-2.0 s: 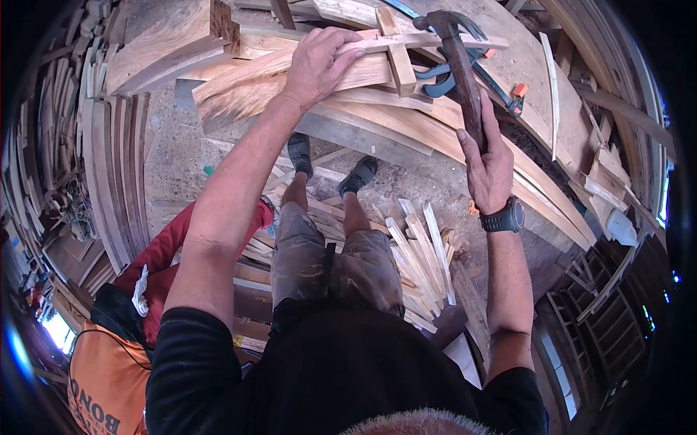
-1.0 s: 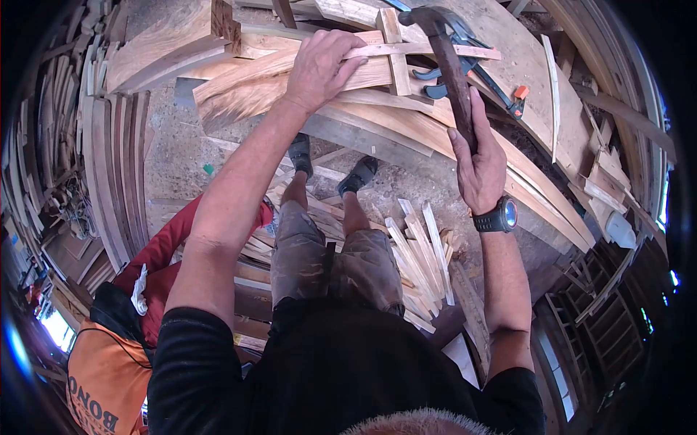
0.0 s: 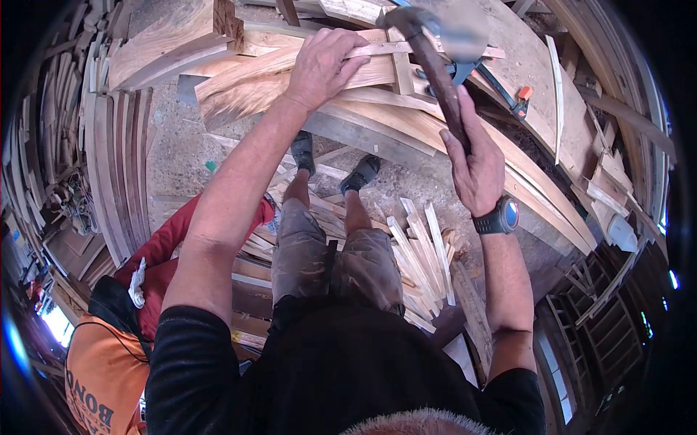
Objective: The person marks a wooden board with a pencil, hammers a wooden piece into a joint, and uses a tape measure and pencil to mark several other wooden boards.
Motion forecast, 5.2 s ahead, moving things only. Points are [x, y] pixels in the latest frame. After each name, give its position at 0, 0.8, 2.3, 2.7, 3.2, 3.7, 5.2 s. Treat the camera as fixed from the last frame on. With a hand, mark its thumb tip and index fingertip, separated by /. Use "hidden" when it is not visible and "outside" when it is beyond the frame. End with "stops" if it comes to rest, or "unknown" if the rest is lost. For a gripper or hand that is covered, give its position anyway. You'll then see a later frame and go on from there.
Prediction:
claw hammer: [436, 72] [450, 73] [520, 77] [524, 98] [524, 98] [524, 98] hidden
wooden marking gauge (stick and block): [399, 50] [396, 49] [413, 26] [427, 114] [393, 191] [384, 208] [356, 114]
short wide wooden board: [279, 82] [279, 82] [279, 82] [279, 82] [279, 82] [279, 82] [301, 80]
left hand: [367, 55]/[362, 40] [366, 55]/[362, 38] [363, 33]/[362, 32] [396, 116]/[394, 100] [366, 204]/[364, 187] [263, 147]/[259, 108] [299, 110]/[326, 35]
right hand: [448, 130]/[462, 85] [452, 130]/[471, 86] [518, 108]/[532, 93] [490, 141]/[499, 102] [387, 185]/[397, 161] [381, 195]/[400, 189] [358, 102]/[390, 115]

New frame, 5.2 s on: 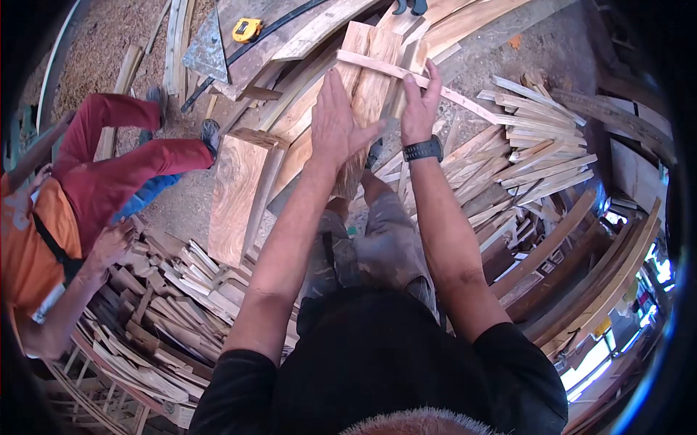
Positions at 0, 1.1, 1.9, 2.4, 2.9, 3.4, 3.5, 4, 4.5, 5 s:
wooden marking gauge (stick and block): [416, 80] [405, 70] [409, 56] [403, 74] [403, 76] [400, 74] [401, 74] [408, 47] [443, 141] [423, 166]
left hand: [385, 120]/[334, 66] [371, 102]/[331, 76] [370, 101]/[329, 74] unknown
right hand: [410, 73]/[427, 58] [402, 67]/[418, 50] [404, 51]/[421, 37] [397, 69]/[417, 52] [400, 70]/[414, 53] [397, 70]/[411, 52] [400, 71]/[412, 53] [405, 44]/[422, 30] [454, 138]/[462, 128] [418, 170]/[437, 158]

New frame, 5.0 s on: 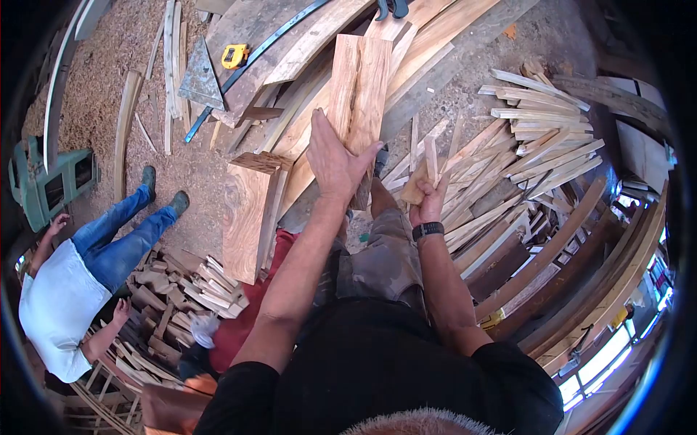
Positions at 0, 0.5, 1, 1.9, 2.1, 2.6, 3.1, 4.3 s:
wooden marking gauge (stick and block): [425, 174] [438, 131] [422, 85] [398, 74] stops
left hand: [378, 140]/[320, 107] [376, 137]/[321, 102] [352, 98]/[322, 80] [349, 53]/[331, 53] [347, 52]/[331, 54] [347, 52]/[331, 54] [347, 52]/[330, 53] [346, 53]/[325, 52]
right hand: [419, 179]/[439, 164] [425, 136]/[455, 113] [416, 85]/[436, 63] [390, 77]/[408, 50] [388, 77]/[408, 49] [619, 227]/[639, 175] unknown

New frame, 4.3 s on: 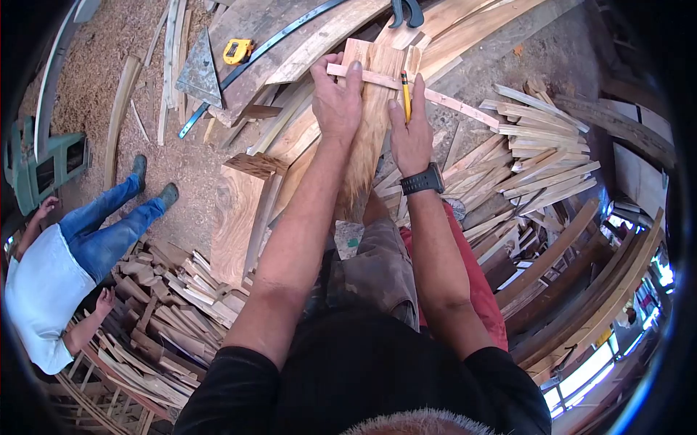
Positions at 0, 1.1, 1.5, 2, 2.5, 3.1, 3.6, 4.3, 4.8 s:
wooden marking gauge (stick and block): [409, 87] [401, 78] [373, 73] [364, 66] [372, 83] [356, 124] stops
short wide wooden board: [369, 122] [377, 112] [361, 138] stops
yellow pencil: [406, 96] [415, 99] [386, 93] [399, 88] [415, 102] [433, 159] [201, 298] [149, 260] [144, 217]
yellow tape measure: [237, 51] [237, 51] [237, 51] [236, 48] [232, 56] [230, 268] [209, 297] [160, 266] [142, 230]
left hand: [356, 60]/[334, 56] [362, 64]/[339, 60] [311, 84]/[302, 72] [257, 52]/[239, 37] [242, 61]/[221, 39] [225, 268]/[231, 248] [202, 287]/[217, 279] [157, 257]/[162, 253] [111, 206]/[116, 202]
right hand: [393, 99]/[423, 76] [405, 107]/[427, 75] [396, 96]/[395, 56] [379, 98]/[388, 51] [393, 102]/[411, 80] [403, 157]/[438, 128] [215, 309]/[190, 288] [157, 269]/[147, 255] [144, 227]/[149, 218]

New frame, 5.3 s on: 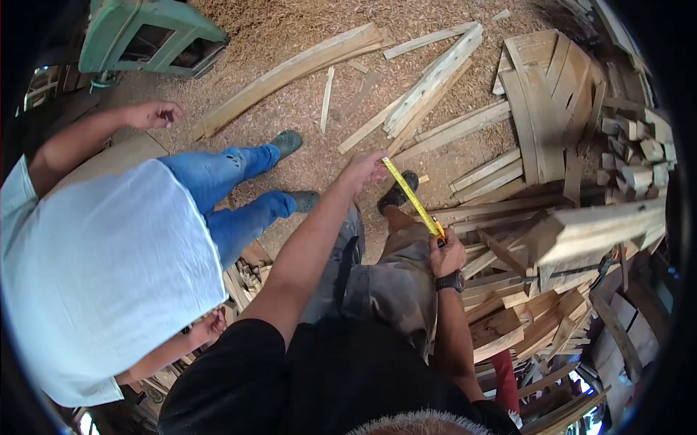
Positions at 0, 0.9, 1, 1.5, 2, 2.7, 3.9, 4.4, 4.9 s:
yellow pencil: [438, 227] [434, 146] [433, 145] [431, 144] [431, 76] [483, 55] [485, 50] [486, 50] [466, 8]
yellow tape measure: [441, 239] [423, 138] [422, 135] [422, 133] [424, 65] [480, 44] [481, 41] [482, 40] [464, 3]
long curved wooden plank: [285, 72] [311, 48] [310, 51] [315, 48] [366, 12] outside outside outside outside
left hand: [385, 148]/[386, 156] [338, 62]/[325, 41] [333, 66]/[322, 41] [329, 62]/[325, 39] [364, 33]/[376, 20] [411, 14]/[425, 9] [408, 13]/[422, 5] [409, 11]/[422, 4] [411, 17]/[423, 8]
right hand: [434, 235]/[440, 235] [421, 145]/[424, 149] [418, 145]/[421, 148] [419, 143]/[423, 147] [423, 75]/[427, 80] [477, 55]/[483, 59] [479, 50]/[486, 56] [480, 50]/[486, 56] [463, 10]/[468, 11]

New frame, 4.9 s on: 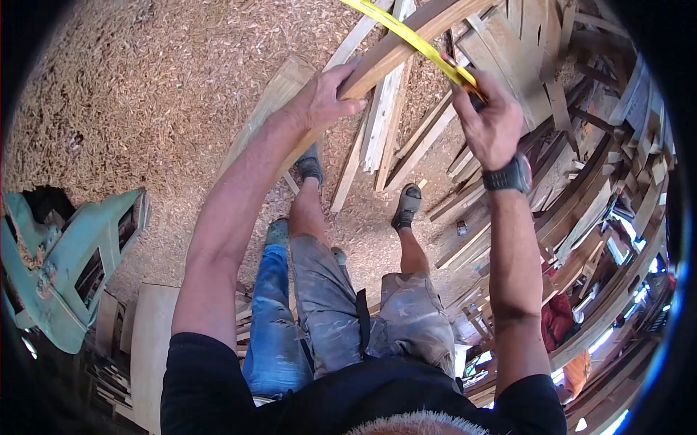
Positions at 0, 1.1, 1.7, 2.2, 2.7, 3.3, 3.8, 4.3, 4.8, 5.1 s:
yellow pencil: [461, 72] [429, 41] [424, 38] [423, 38] [419, 43] [420, 45] [432, 32] [439, 27] stops
yellow tape measure: [474, 92] [450, 64] [448, 61] [447, 62] [446, 67] [449, 72] [453, 65] [459, 54] stops
long curved wooden plank: [348, 89] [350, 84] [347, 82] [345, 84] [339, 91] [334, 97] [338, 94] [338, 87] stops
left hand: [360, 101]/[358, 52] [360, 97]/[358, 50] [358, 99]/[353, 50] [356, 98]/[351, 49] [352, 103]/[346, 51] [349, 111]/[344, 54] [351, 107]/[345, 54] [352, 100]/[347, 52] stops
right hand: [460, 84]/[463, 72] [446, 57]/[437, 37] [440, 53]/[435, 33] [441, 54]/[434, 35] [439, 60]/[433, 38] [441, 62]/[435, 42] [437, 59]/[436, 37] [437, 52]/[432, 37] [435, 49]/[429, 37] [435, 49]/[427, 32]

